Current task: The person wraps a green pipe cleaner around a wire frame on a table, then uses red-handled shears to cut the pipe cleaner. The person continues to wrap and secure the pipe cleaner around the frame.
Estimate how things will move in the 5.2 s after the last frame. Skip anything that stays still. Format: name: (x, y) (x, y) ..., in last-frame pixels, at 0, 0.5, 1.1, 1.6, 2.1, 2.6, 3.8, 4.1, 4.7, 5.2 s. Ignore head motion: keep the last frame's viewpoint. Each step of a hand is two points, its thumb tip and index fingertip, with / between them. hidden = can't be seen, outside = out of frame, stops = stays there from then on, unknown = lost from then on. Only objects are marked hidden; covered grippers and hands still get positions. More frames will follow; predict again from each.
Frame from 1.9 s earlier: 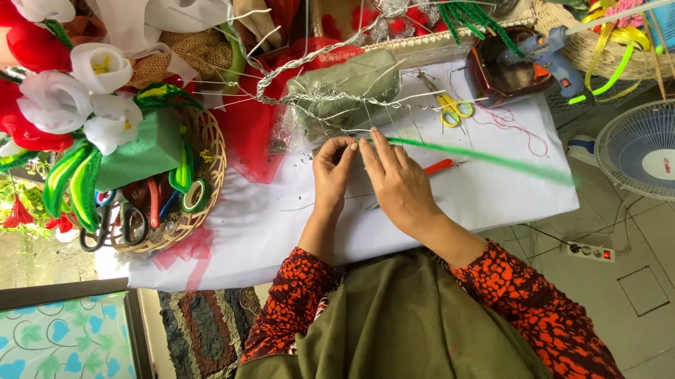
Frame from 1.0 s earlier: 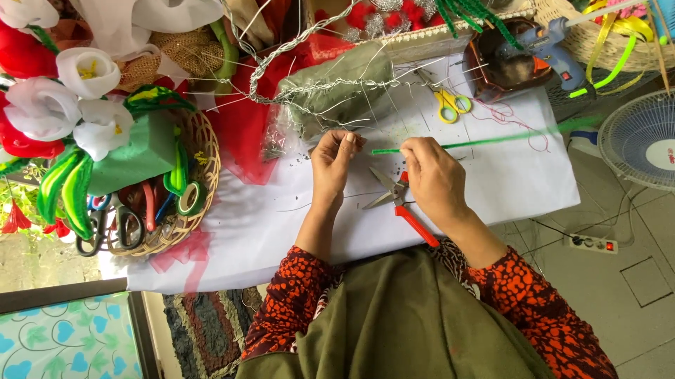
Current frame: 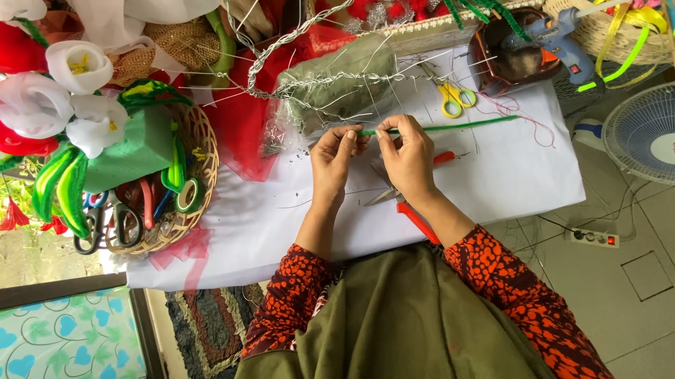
green pipe cleaner: (438, 127) (438, 121) (436, 125) (437, 150) (366, 126) (370, 132) (506, 135) (563, 26) (491, 190) (530, 178)
red-handled shears: (401, 198) (401, 198) (401, 198) (401, 198) (401, 198) (401, 198) (401, 198) (401, 198) (410, 189) (448, 162)
right hand: (382, 130)/(383, 128) (374, 138)/(374, 131) (372, 138)/(370, 136) (373, 135)/(373, 138) (376, 131)/(373, 134) (383, 135)/(378, 131) (499, 144)/(504, 141) (542, 54)/(542, 45) (406, 222)/(405, 173) (443, 189)/(447, 146)

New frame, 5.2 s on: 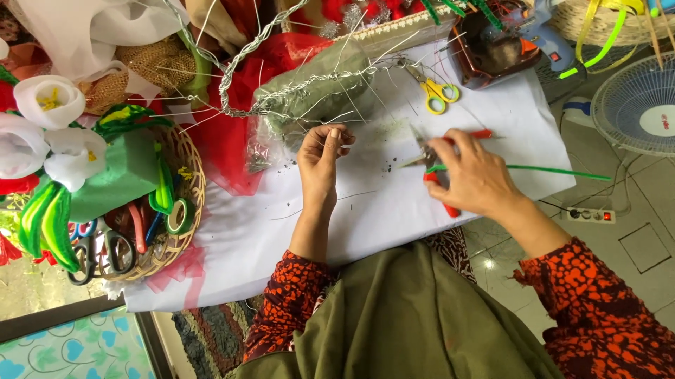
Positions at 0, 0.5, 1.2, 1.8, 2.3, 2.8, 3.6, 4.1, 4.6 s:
green pipe cleaner: (517, 167) (522, 158) (446, 178) (428, 173) (423, 169) (417, 165) stops
red-handled shears: (433, 159) (440, 141) (443, 136) stops
left hand: (335, 129)/(342, 128) (335, 129)/(340, 127) (335, 135)/(338, 131) (333, 142)/(330, 126) (331, 137)/(333, 127) (327, 133)/(330, 127) (321, 129)/(328, 128) stops
right hand: (432, 184)/(432, 141) (434, 164)/(443, 126) (375, 143)/(361, 136) (361, 132)/(354, 129) (358, 132)/(352, 131) (348, 134)/(341, 129) (353, 131)/(342, 124) (354, 131)/(345, 128) (354, 129)/(345, 128)

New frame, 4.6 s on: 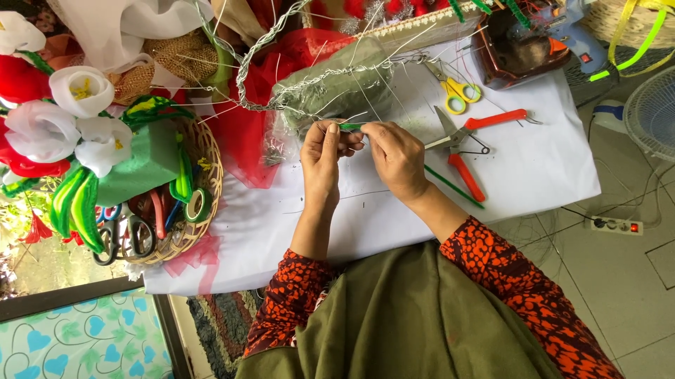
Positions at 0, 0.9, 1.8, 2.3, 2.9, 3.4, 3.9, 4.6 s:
green pipe cleaner: (428, 169) (423, 182) (420, 177) (413, 178) (414, 171) (418, 168) (420, 164) (412, 182)
twisted wire tree frame: (299, 85) (299, 85) (299, 85) (299, 85) (299, 85) (301, 78) (299, 72) (295, 64)
left hand: (334, 124)/(344, 124) (335, 123)/(345, 124) (336, 124)/(345, 126) (330, 128)/(333, 123) (325, 120)/(329, 110) (332, 117)/(336, 113) (338, 115)/(335, 111) (336, 106)/(331, 107)
right hand: (370, 128)/(361, 128) (356, 139)/(354, 127) (357, 138)/(357, 131) (355, 134)/(349, 127) (359, 129)/(348, 123) (363, 119)/(351, 115) (364, 111)/(356, 108) (353, 122)/(354, 120)

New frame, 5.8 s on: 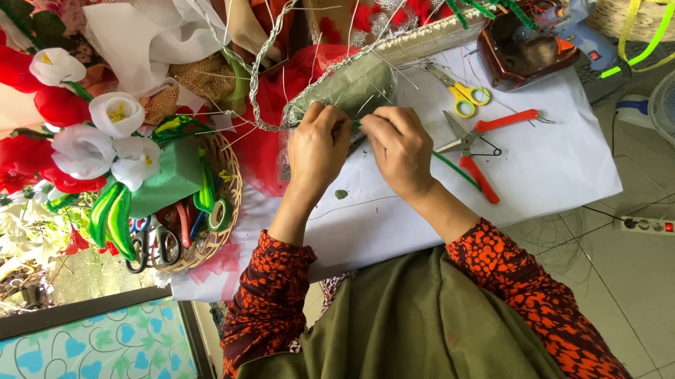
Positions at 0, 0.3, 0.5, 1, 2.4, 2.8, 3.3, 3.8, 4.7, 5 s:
green pipe cleaner: (437, 156) (434, 166) (437, 177) (397, 187) (356, 142) (369, 128) (358, 142) (370, 131) (372, 134) (361, 142)
right hand: (367, 121)/(362, 123) (372, 116)/(375, 116) (372, 119)/(370, 122) (355, 147)/(354, 147) (353, 154)/(357, 175) (382, 122)/(378, 119) (353, 160)/(357, 175) (387, 124)/(382, 128) (386, 135)/(382, 137) (359, 165)/(360, 171)

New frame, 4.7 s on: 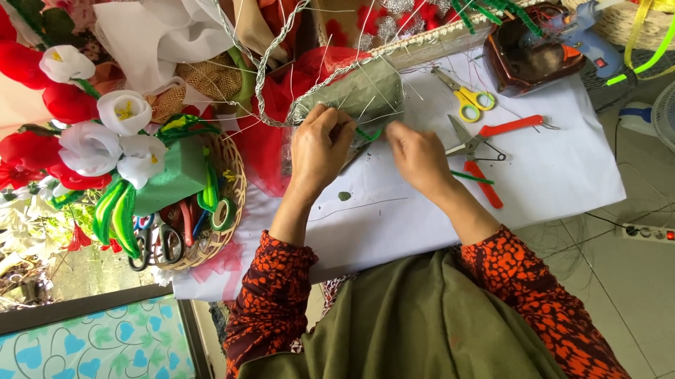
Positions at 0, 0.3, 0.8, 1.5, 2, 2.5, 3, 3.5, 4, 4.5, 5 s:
green pipe cleaner: (376, 136) (365, 144) (376, 138) (378, 145) (368, 142) (377, 142) (379, 135) (367, 139) (379, 152) (381, 137) (380, 139)
right hand: (390, 137)/(386, 139) (363, 167)/(363, 173) (389, 138)/(387, 146) (390, 138)/(388, 139) (372, 151)/(372, 159) (385, 146)/(382, 148) (394, 128)/(388, 128) (370, 151)/(368, 154) (377, 155)/(382, 152) (388, 133)/(385, 140) (391, 138)/(393, 135)

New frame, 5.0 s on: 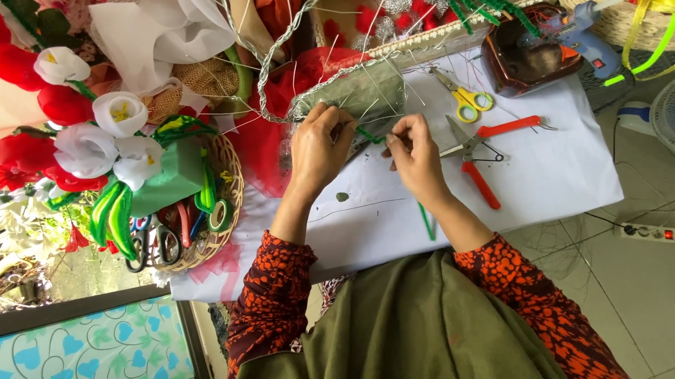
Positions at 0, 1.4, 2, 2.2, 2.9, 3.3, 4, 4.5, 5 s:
green pipe cleaner: (379, 140) (379, 146) (379, 135) (377, 135) (400, 185) (398, 186) (375, 144) (370, 144) (360, 141)
left hand: (353, 128)/(350, 125) (352, 127)/(348, 124) (350, 126)/(348, 125) (351, 127)/(347, 125) (349, 129)/(347, 128) (349, 128)/(349, 125) (343, 125)/(351, 119) (329, 130)/(332, 120) (346, 155)/(348, 147)
right hand: (390, 138)/(392, 135) (378, 151)/(383, 138) (387, 139)/(387, 140) (388, 141)/(383, 139) (383, 145)/(379, 152) (381, 145)/(378, 152) (376, 150)/(375, 143) (376, 151)/(373, 145) (366, 142)/(362, 137)

